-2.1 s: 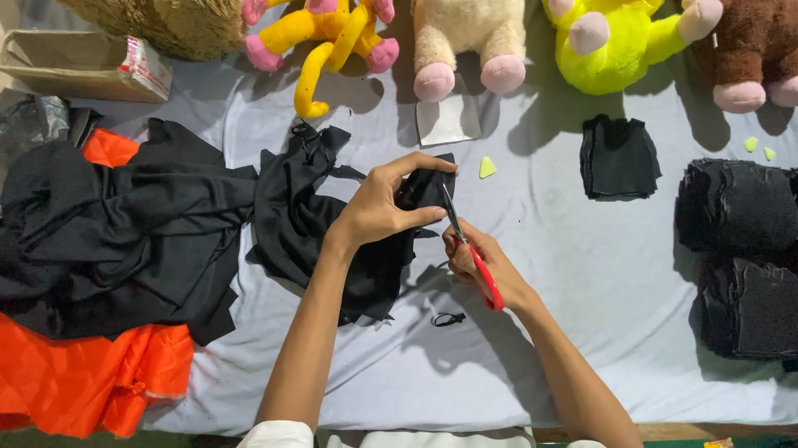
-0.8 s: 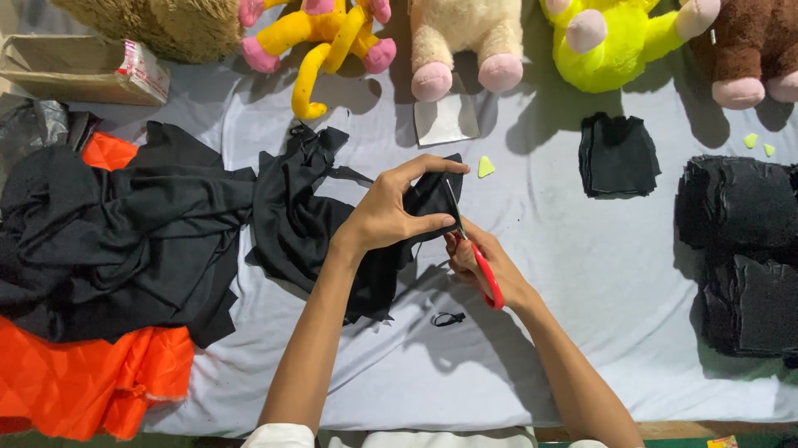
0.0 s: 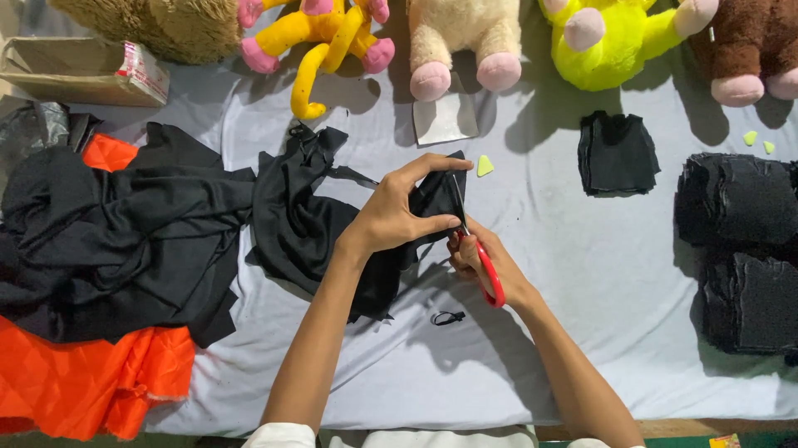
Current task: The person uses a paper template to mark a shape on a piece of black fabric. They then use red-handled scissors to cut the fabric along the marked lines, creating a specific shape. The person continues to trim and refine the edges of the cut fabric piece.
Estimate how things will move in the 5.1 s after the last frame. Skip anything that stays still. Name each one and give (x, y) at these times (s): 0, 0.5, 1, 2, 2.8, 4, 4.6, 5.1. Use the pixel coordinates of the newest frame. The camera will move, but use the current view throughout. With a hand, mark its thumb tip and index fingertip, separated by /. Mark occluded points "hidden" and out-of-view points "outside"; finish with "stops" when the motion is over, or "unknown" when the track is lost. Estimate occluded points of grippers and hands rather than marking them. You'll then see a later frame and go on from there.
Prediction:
left hand: (461, 223)/(469, 164) (453, 204)/(463, 165) (454, 209)/(466, 165) (463, 216)/(473, 161) (434, 191)/(441, 157) (442, 175)/(445, 146) (435, 197)/(427, 163) (414, 181)/(428, 179)
right hand: (467, 229)/(447, 245) (472, 222)/(447, 243) (466, 234)/(443, 248) (472, 233)/(439, 244) (474, 226)/(457, 249) (462, 236)/(451, 257) (487, 217)/(460, 245) (464, 221)/(459, 247)

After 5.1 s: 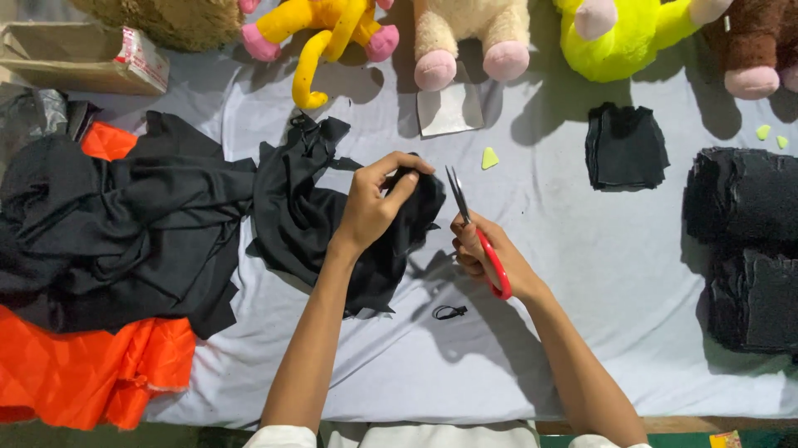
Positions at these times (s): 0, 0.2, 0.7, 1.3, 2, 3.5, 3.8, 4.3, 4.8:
left hand: (415, 176)/(430, 174) (423, 185)/(427, 163) (432, 192)/(429, 152) (447, 207)/(445, 160) (446, 209)/(447, 161) (452, 217)/(452, 164) (454, 220)/(455, 166) (459, 219)/(458, 160) (462, 217)/(459, 156)
right hand: (466, 217)/(461, 242) (459, 223)/(454, 242) (473, 234)/(466, 255) (480, 231)/(457, 251) (471, 231)/(436, 242) (478, 228)/(454, 250) (477, 226)/(451, 249) (475, 223)/(447, 245) (466, 226)/(442, 244)

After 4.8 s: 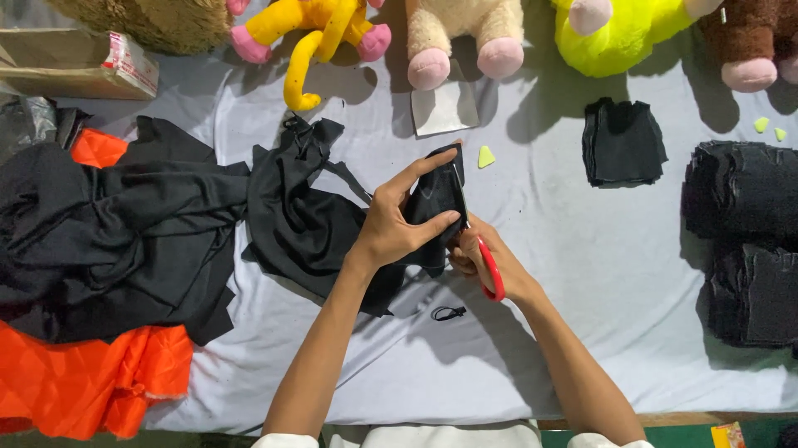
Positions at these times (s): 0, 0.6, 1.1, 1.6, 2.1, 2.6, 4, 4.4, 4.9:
left hand: (460, 216)/(456, 154) (466, 211)/(461, 146) (468, 212)/(465, 145) (469, 214)/(464, 143) (468, 217)/(459, 142) (468, 217)/(460, 139) (420, 182)/(434, 175) (438, 213)/(435, 171) (437, 214)/(440, 172)

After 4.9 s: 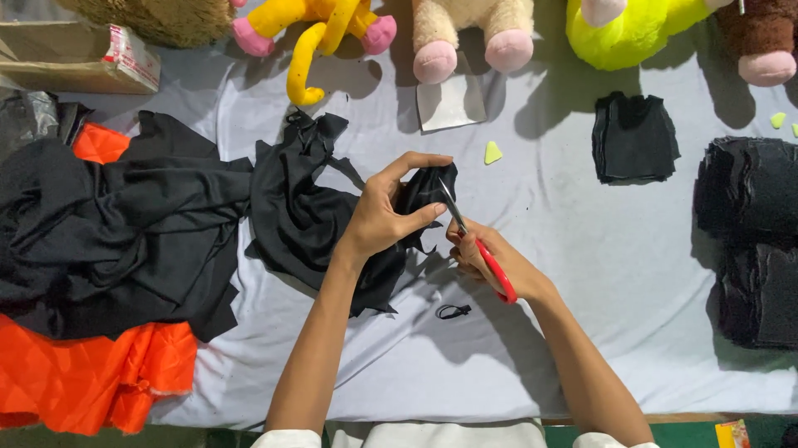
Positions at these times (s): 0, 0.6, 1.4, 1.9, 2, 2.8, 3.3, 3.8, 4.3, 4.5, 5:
left hand: (441, 211)/(446, 168) (444, 211)/(446, 165) (439, 224)/(448, 181) (438, 227)/(448, 183) (439, 227)/(447, 182) (440, 227)/(448, 182) (441, 227)/(447, 180) (444, 228)/(451, 181) stops
right hand: (468, 231)/(448, 253) (466, 227)/(449, 253) (457, 236)/(467, 265) (459, 237)/(470, 267) (458, 239)/(468, 268) (457, 237)/(471, 267) (467, 235)/(467, 266) stops

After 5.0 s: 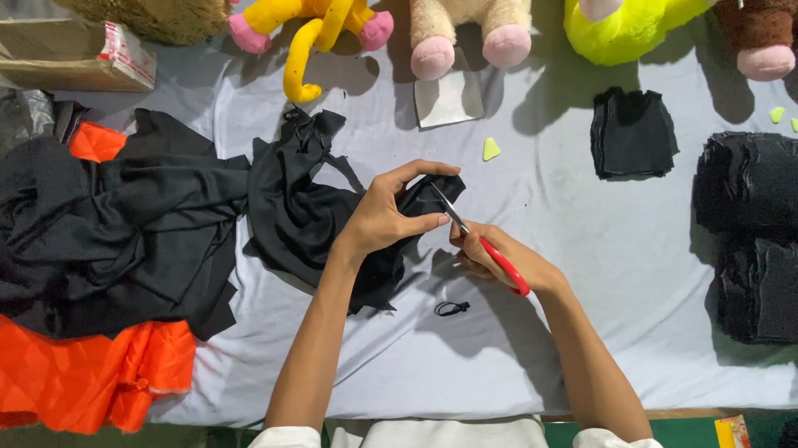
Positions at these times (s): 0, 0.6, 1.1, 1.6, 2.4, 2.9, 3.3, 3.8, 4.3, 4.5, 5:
red-handled scissors: (478, 240) (507, 190) (506, 176) (519, 169) (551, 163) (550, 165) (558, 171) (537, 175) (538, 179) (540, 178) (515, 208)
black fabric with chalk marks: (313, 218) (317, 220) (311, 220) (313, 212) (326, 196) (334, 192) (334, 193) (332, 189) (327, 190) stops
left hand: (447, 225)/(452, 176) (454, 207)/(443, 126) (455, 225)/(440, 133) (444, 231)/(433, 263) (441, 175)/(446, 176) (434, 160)/(436, 153) (448, 161)/(459, 172) (466, 194)/(454, 189) (443, 186)/(438, 183) (444, 187)/(439, 171) (430, 177)/(420, 162)
right hand: (462, 226)/(464, 258) (466, 177)/(506, 172) (461, 177)/(499, 173) (477, 160)/(512, 160) (522, 143)/(542, 150) (507, 152)/(540, 151) (510, 157)/(545, 159) (486, 170)/(522, 165) (488, 174)/(524, 166) (490, 174)/(524, 166) (501, 203)/(491, 209)

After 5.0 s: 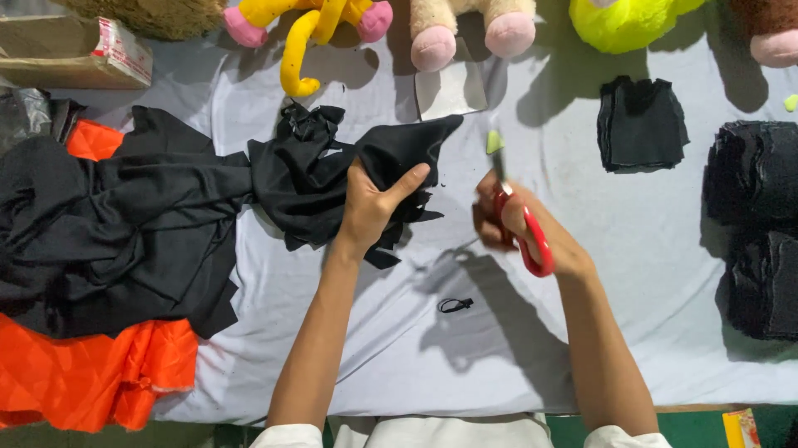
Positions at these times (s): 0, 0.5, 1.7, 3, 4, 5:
red-handled scissors: (512, 207) (480, 222) stops
left hand: (426, 175)/(416, 160) (431, 172)/(422, 180) (427, 185)/(421, 188) (433, 195)/(427, 194) (437, 196)/(426, 206) (445, 198)/(431, 206)
right hand: (498, 201)/(489, 207) (502, 198)/(469, 249) (498, 215)/(470, 251) (479, 217)/(476, 246) (472, 223)/(482, 250) (477, 213)/(479, 248)

